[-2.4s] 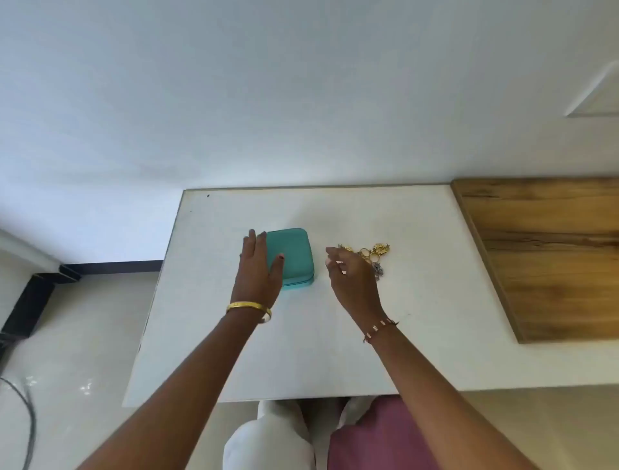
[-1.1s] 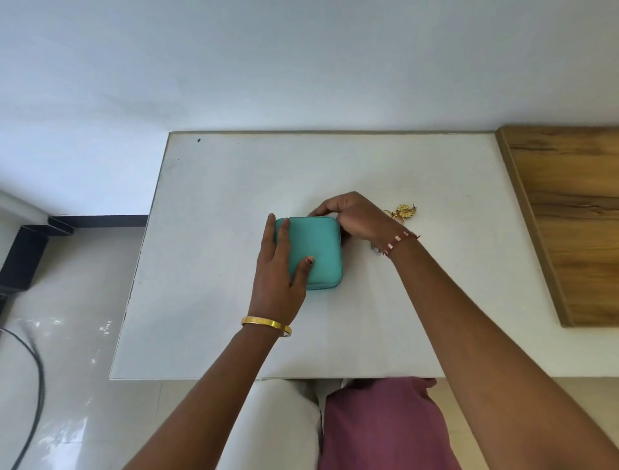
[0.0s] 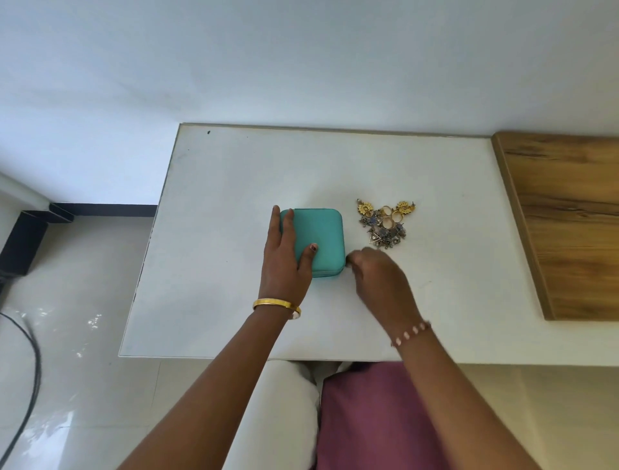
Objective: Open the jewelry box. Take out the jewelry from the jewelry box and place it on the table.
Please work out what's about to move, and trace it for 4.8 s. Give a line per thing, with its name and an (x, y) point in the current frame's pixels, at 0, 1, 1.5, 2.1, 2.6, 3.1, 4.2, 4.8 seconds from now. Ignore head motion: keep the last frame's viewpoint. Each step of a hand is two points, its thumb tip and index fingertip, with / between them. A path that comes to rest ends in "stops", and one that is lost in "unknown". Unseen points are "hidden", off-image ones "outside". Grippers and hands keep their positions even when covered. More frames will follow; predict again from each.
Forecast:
teal jewelry box: (313, 242) (309, 245) (310, 245) (309, 242) (309, 243) (309, 245) (313, 221) (313, 223)
left hand: (311, 240)/(287, 204) (304, 290)/(305, 285) (308, 279)/(304, 279) (269, 225)/(267, 227) (266, 229)/(269, 204) (273, 267)/(275, 239) (284, 272)/(279, 241) (295, 277)/(270, 252)
right hand: (363, 262)/(349, 259) (334, 256)/(328, 232) (323, 265)/(329, 232) (327, 270)/(323, 231) (325, 274)/(327, 234) (322, 254)/(329, 222) (338, 178)/(339, 183) (333, 228)/(338, 211)

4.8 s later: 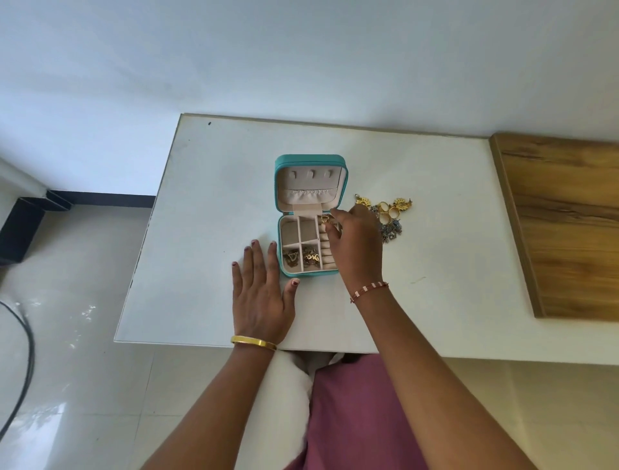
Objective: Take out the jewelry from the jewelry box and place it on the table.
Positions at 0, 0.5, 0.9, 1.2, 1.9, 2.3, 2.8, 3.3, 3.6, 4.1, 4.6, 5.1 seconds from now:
gold necklace with round pendant: (328, 221) (327, 221) (330, 218) (359, 205) (366, 272) (364, 276) (361, 280) stops
gold necklace with ornate pendant: (311, 257) (311, 257) (311, 257) (311, 257) (311, 257) (311, 257) (323, 248) (337, 237) (373, 242) (365, 290) (370, 291) hidden
left hand: (292, 269)/(268, 245) (293, 268)/(272, 248) (290, 267)/(272, 249) (291, 268)/(271, 248) (291, 267)/(273, 250) (290, 267)/(273, 251) (289, 267)/(274, 251) (290, 266)/(274, 254) (293, 266)/(275, 255) (282, 286)/(268, 253) (279, 292)/(271, 260) (277, 292)/(270, 260)
right hand: (331, 222)/(336, 206) (326, 227)/(335, 223) (342, 211)/(340, 210) (393, 189)/(391, 192) (393, 255)/(394, 254) (341, 256)/(334, 246) (317, 265)/(317, 260) (342, 223)/(341, 227) (376, 223)/(374, 228) (381, 285)/(370, 281) (385, 289)/(374, 281) (340, 262)/(333, 257)

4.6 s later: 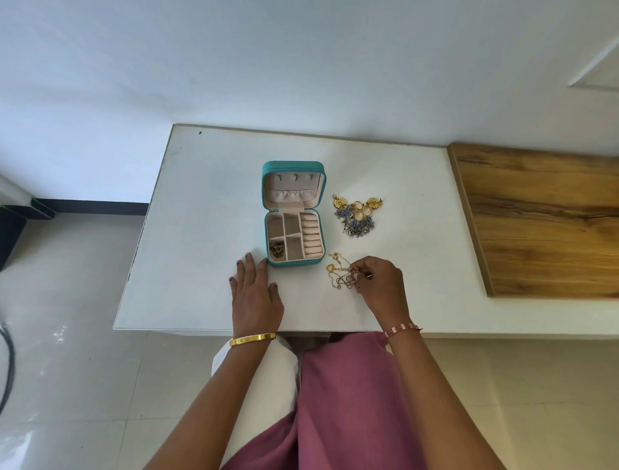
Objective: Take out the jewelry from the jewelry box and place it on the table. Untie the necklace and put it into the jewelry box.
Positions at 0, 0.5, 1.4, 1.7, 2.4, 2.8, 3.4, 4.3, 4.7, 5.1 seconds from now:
teal jewelry box: (294, 213) (294, 213) (294, 213) (294, 213) (294, 213) (293, 212) (228, 206) stops
dark beaded chain necklace: (277, 249) (277, 249) (284, 247) (330, 217) (353, 268) (362, 271) (362, 271) (350, 268) (348, 264) (345, 264)
left hand: (267, 280)/(259, 252) (264, 280)/(258, 252) (264, 282)/(260, 251) (264, 281)/(261, 251) (266, 281)/(265, 250) (261, 268)/(265, 245) (194, 259)/(197, 242) (333, 290)/(339, 278) (339, 291)/(346, 280) (330, 292)/(338, 281)
right hand: (360, 274)/(351, 268) (320, 250)/(314, 246) (295, 231)/(297, 229) (356, 202)/(360, 203) (370, 259)/(361, 253) (322, 243)/(322, 232) (259, 244)/(257, 233) (373, 272)/(369, 268) (376, 273)/(368, 261) (368, 278)/(364, 267)

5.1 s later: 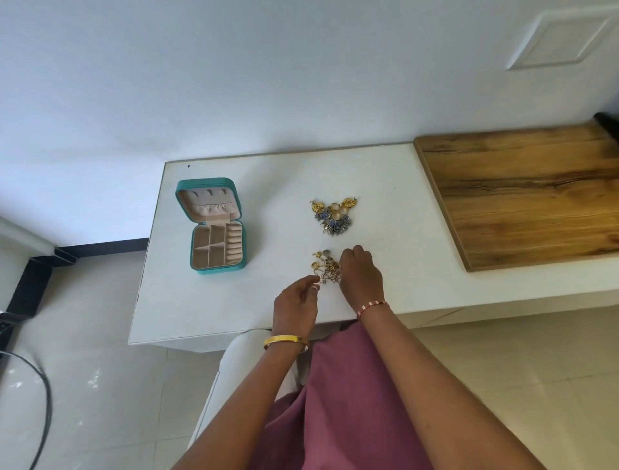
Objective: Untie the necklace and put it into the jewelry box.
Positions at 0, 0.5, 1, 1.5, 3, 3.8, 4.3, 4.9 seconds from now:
dark beaded chain necklace: (332, 263) (326, 230) (290, 236) (278, 222) (252, 276) (240, 370) (266, 277) (281, 253)
left hand: (311, 285)/(319, 275) (307, 267)/(315, 251) (280, 232)/(294, 217) (248, 235)/(259, 227) (217, 246)/(227, 250) (249, 255)/(265, 288) (182, 264)/(192, 241) (232, 282)/(240, 265)
right hand: (349, 270)/(345, 261) (337, 215)/(333, 221) (293, 186)/(287, 200) (334, 170)/(330, 187) (290, 245)/(286, 267) (247, 302)/(245, 311) (365, 213)/(370, 255) (351, 189)/(339, 188)

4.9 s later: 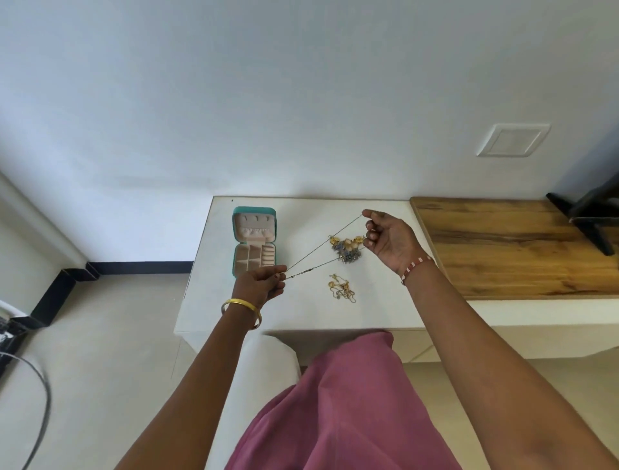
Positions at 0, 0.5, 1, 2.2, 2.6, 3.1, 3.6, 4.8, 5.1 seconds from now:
gold necklace with round pendant: (339, 286) (339, 286) (339, 286) (338, 287) (341, 273) (346, 252) (363, 231) (353, 241) (344, 229)
dark beaded chain necklace: (321, 255) (313, 253) (305, 260) stops
left hand: (276, 279)/(282, 269) (287, 287)/(288, 284) (292, 290)/(293, 286) (327, 288)/(333, 285) (318, 286)/(323, 283) (335, 254)/(339, 247) (369, 213)/(380, 217) (356, 180)/(362, 181) (327, 181)/(339, 183)
right hand: (370, 218)/(363, 216) (329, 216)/(323, 217) (310, 228)/(307, 232) (344, 281)/(342, 280) (331, 282)/(331, 280) (355, 235)/(353, 237) (369, 187)/(366, 188) (359, 225)/(355, 226) (369, 218)/(367, 230)

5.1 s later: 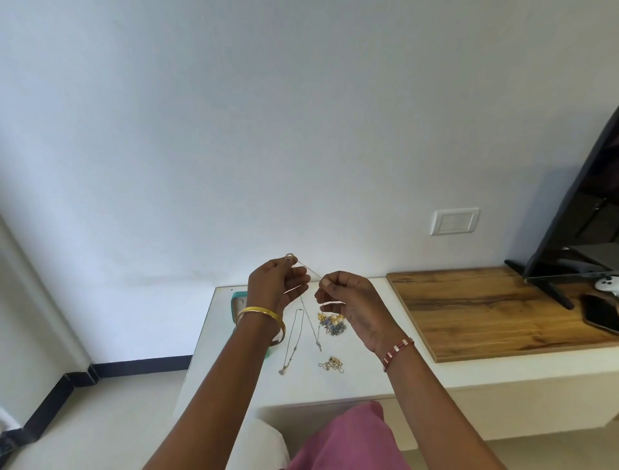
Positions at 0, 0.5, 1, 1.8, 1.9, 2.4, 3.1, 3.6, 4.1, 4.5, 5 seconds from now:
gold necklace with round pendant: (307, 291) (295, 294) (301, 314) (299, 344) (297, 346) (292, 354) (291, 350) (291, 347) (291, 347) (291, 347) hidden
gold necklace with ornate pendant: (332, 364) (332, 364) (332, 364) (332, 364) (332, 364) (332, 364) (332, 364) (332, 364) (328, 356) (316, 326) (307, 319)
left hand: (292, 259)/(299, 260) (248, 280)/(252, 278) (264, 324)/(269, 321) (265, 364)/(267, 363) (264, 363)/(265, 363) (262, 365)/(261, 363) (263, 363)/(265, 360) (316, 369)/(323, 367) (316, 370)/(323, 366) (312, 322)/(314, 315) (297, 309)/(303, 317)
right hand: (322, 281)/(319, 289) (349, 283)/(356, 304) (343, 289)/(336, 285) (320, 318)/(318, 317) (318, 321)/(316, 320) (313, 330)/(310, 332) (325, 324)/(321, 326) (342, 364)/(342, 357) (331, 357)/(333, 359) (314, 318)/(317, 318) (321, 293)/(321, 297)

